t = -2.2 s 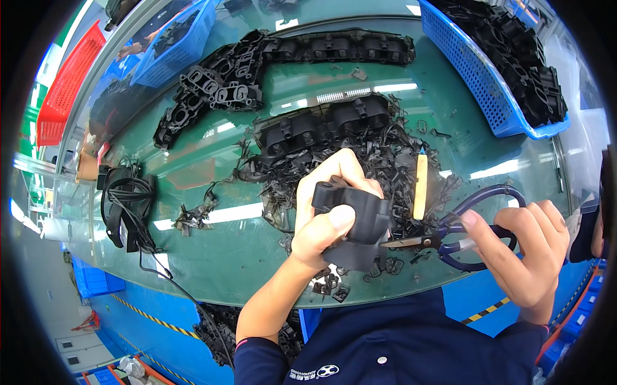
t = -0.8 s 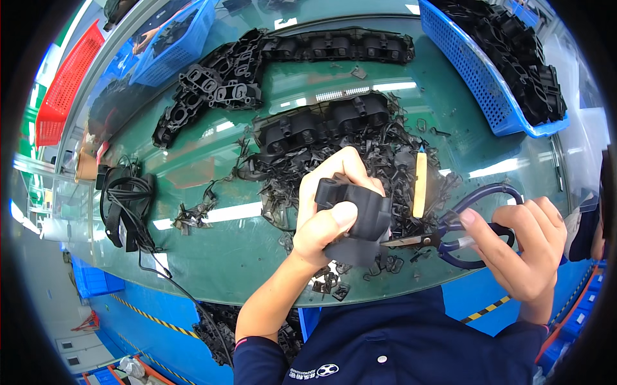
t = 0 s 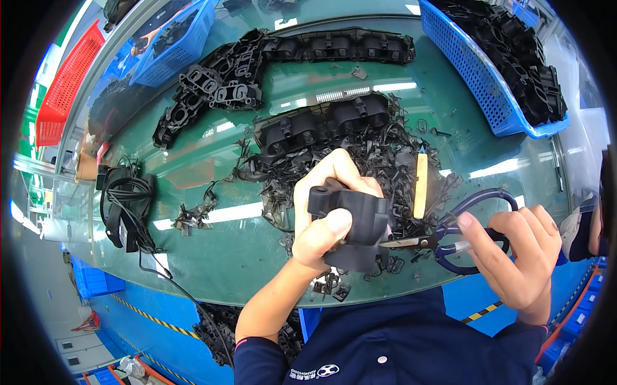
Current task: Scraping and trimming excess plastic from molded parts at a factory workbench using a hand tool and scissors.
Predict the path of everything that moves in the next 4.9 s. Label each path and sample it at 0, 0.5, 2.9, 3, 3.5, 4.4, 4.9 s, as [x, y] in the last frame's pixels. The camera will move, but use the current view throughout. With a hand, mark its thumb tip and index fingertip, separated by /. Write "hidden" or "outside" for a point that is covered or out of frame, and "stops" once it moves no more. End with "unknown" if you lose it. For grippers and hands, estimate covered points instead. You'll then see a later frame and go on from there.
dark blue-handled scissors: [449, 238] [444, 240] [490, 214] stops
yellow-handled scraping tool: [420, 183] [420, 183] [420, 183] [420, 183] [419, 186] [450, 112] [471, 139]
short black two-port molded part: [354, 224] [354, 223] [358, 182] [357, 182] [343, 172] [356, 155] [364, 142]
left hand: [341, 217]/[363, 190] [339, 217]/[363, 188] [333, 161]/[349, 157] [332, 161]/[347, 157] [300, 141]/[329, 143] [310, 144]/[348, 124] [307, 142]/[354, 118]
right hand: [482, 249]/[470, 216] [467, 247]/[459, 218] outside outside [417, 196]/[409, 182] [437, 101]/[440, 104] [445, 110]/[423, 91]

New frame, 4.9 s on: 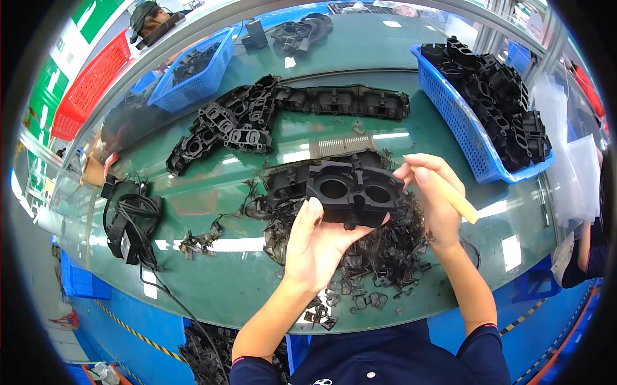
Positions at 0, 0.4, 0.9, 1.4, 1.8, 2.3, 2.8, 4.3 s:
yellow-handled scraping tool: [445, 192] [426, 269] [418, 265] [408, 264] [389, 273] [386, 270] [426, 220] [421, 214]
short black two-port molded part: [355, 195] [348, 196] [347, 198] [344, 201] [339, 199] [341, 197] [354, 201] [341, 211]
left hand: [310, 194]/[349, 175] [329, 219]/[321, 179] [345, 225]/[323, 189] [357, 224]/[323, 198] [349, 213]/[326, 198] [338, 197]/[332, 197] [311, 184]/[350, 188] [302, 209]/[332, 157]
right hand: [425, 168]/[408, 152] [391, 244]/[394, 238] [381, 240]/[382, 239] [375, 237]/[379, 237] [368, 229]/[375, 234] [377, 222]/[382, 217] [394, 188]/[388, 163] [388, 197]/[380, 189]

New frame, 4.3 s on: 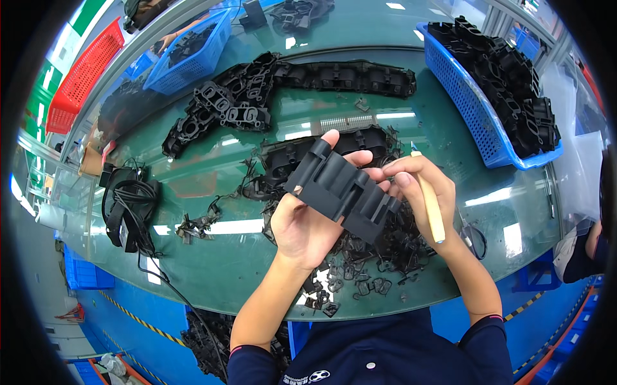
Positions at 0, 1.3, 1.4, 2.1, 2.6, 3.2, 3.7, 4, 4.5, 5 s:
yellow-handled scraping tool: [429, 196] [563, 150] [571, 144] [563, 108] [550, 106] [552, 112] [557, 90] [528, 50] [493, 41] [491, 33]
short black two-port molded part: [343, 191] [532, 115] [543, 110] [546, 89] [540, 94] [542, 94] [547, 73] [513, 39] [482, 35] [478, 28]
left hand: [301, 189]/[333, 132] [332, 182]/[338, 175] [329, 180]/[337, 179] [321, 174]/[324, 168] [321, 174]/[328, 171] [331, 175]/[339, 172] [328, 174]/[337, 172] [333, 181]/[340, 178] [338, 191]/[344, 184] [342, 189]/[349, 184]
right hand: [394, 177]/[385, 168] [557, 111]/[561, 112] [571, 110]/[573, 112] [562, 98]/[565, 101] [544, 97]/[551, 101] [546, 105]/[550, 101] [551, 78]/[558, 80] [517, 42]/[528, 44] [486, 40]/[494, 34] [485, 33]/[490, 28]

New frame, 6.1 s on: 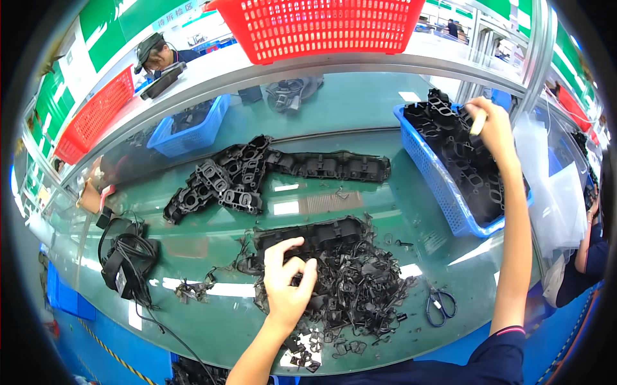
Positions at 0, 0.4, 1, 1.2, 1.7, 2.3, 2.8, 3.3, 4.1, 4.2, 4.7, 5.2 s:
yellow-handled scraping tool: [478, 121] [364, 163] [369, 243] [388, 234] [397, 254] [380, 258] [373, 257] [369, 257] [389, 243] [376, 255] [366, 279] [370, 280]
long black molded part with flash: [311, 237] [311, 237] [310, 247] [309, 237] [270, 252] [261, 255] [263, 255] [262, 262] [260, 253] [259, 254] [251, 253] [275, 256]
left hand: [314, 266]/[305, 274] [300, 255]/[294, 244] [314, 261]/[285, 220] [313, 276]/[280, 264] [256, 255]/[287, 237] [250, 261]/[278, 238] [253, 257]/[280, 236] [276, 272]/[281, 247] [267, 259]/[281, 242] [276, 264]/[286, 247] [280, 268]/[284, 256] [276, 261]/[293, 248]
right hand: [468, 108]/[470, 107] [349, 172]/[362, 152] [345, 255]/[334, 222] [350, 243]/[350, 206] [384, 230]/[347, 209] [341, 250]/[341, 242] [335, 250]/[335, 244] [335, 248]/[337, 242] [349, 246]/[351, 244] [338, 261]/[340, 255] [330, 271]/[332, 262] [346, 250]/[346, 249]

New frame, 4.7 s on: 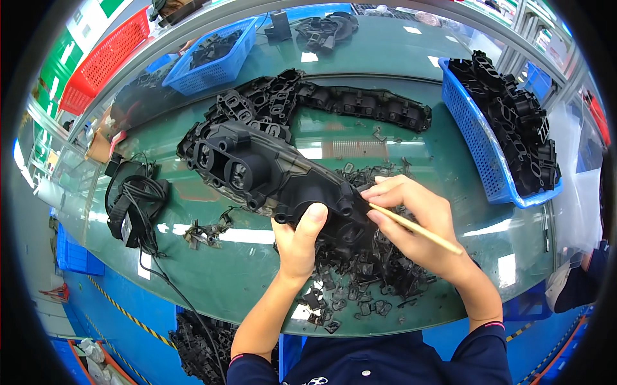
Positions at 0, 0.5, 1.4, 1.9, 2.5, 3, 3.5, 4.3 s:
yellow-handled scraping tool: [415, 228] [422, 229] [417, 242] [452, 189] [431, 215] [430, 199] [396, 184] [410, 193]
long black molded part with flash: [281, 185] [309, 191] [283, 183] [317, 186] [342, 184] [356, 206] [357, 203] [368, 204]
left hand: [317, 206]/[321, 193] [311, 198]/[330, 184] [336, 223]/[331, 197] [335, 224]/[338, 190] [367, 239]/[347, 182] [358, 218]/[368, 204] [356, 211]/[347, 187] [361, 219]/[349, 195]
right hand: [373, 215]/[379, 204] [396, 190]/[399, 188] [372, 220]/[378, 208] [408, 186]/[411, 187] [384, 213]/[388, 203] [402, 174]/[408, 168] [382, 173]/[388, 168] [383, 174]/[374, 162]

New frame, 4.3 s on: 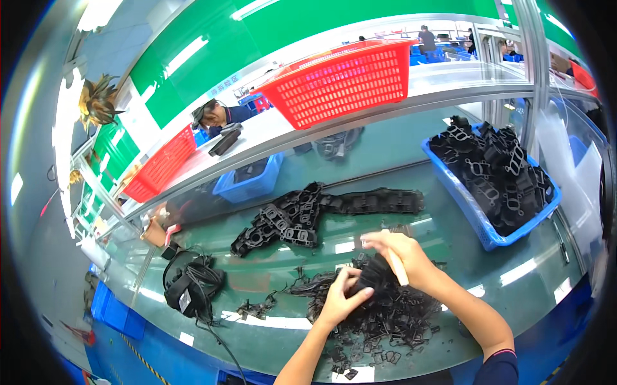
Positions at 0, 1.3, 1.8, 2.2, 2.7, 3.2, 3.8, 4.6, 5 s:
yellow-handled scraping tool: [396, 264] [384, 285] [381, 283] [382, 289] [391, 280] stops
long black molded part with flash: [370, 277] [364, 285] [362, 285] [361, 285] [363, 285] stops
right hand: [373, 254]/[367, 247] [374, 289]/[380, 279] [371, 290]/[376, 275] [371, 289]/[376, 280] [378, 282]/[378, 274] [380, 287]/[382, 277] stops

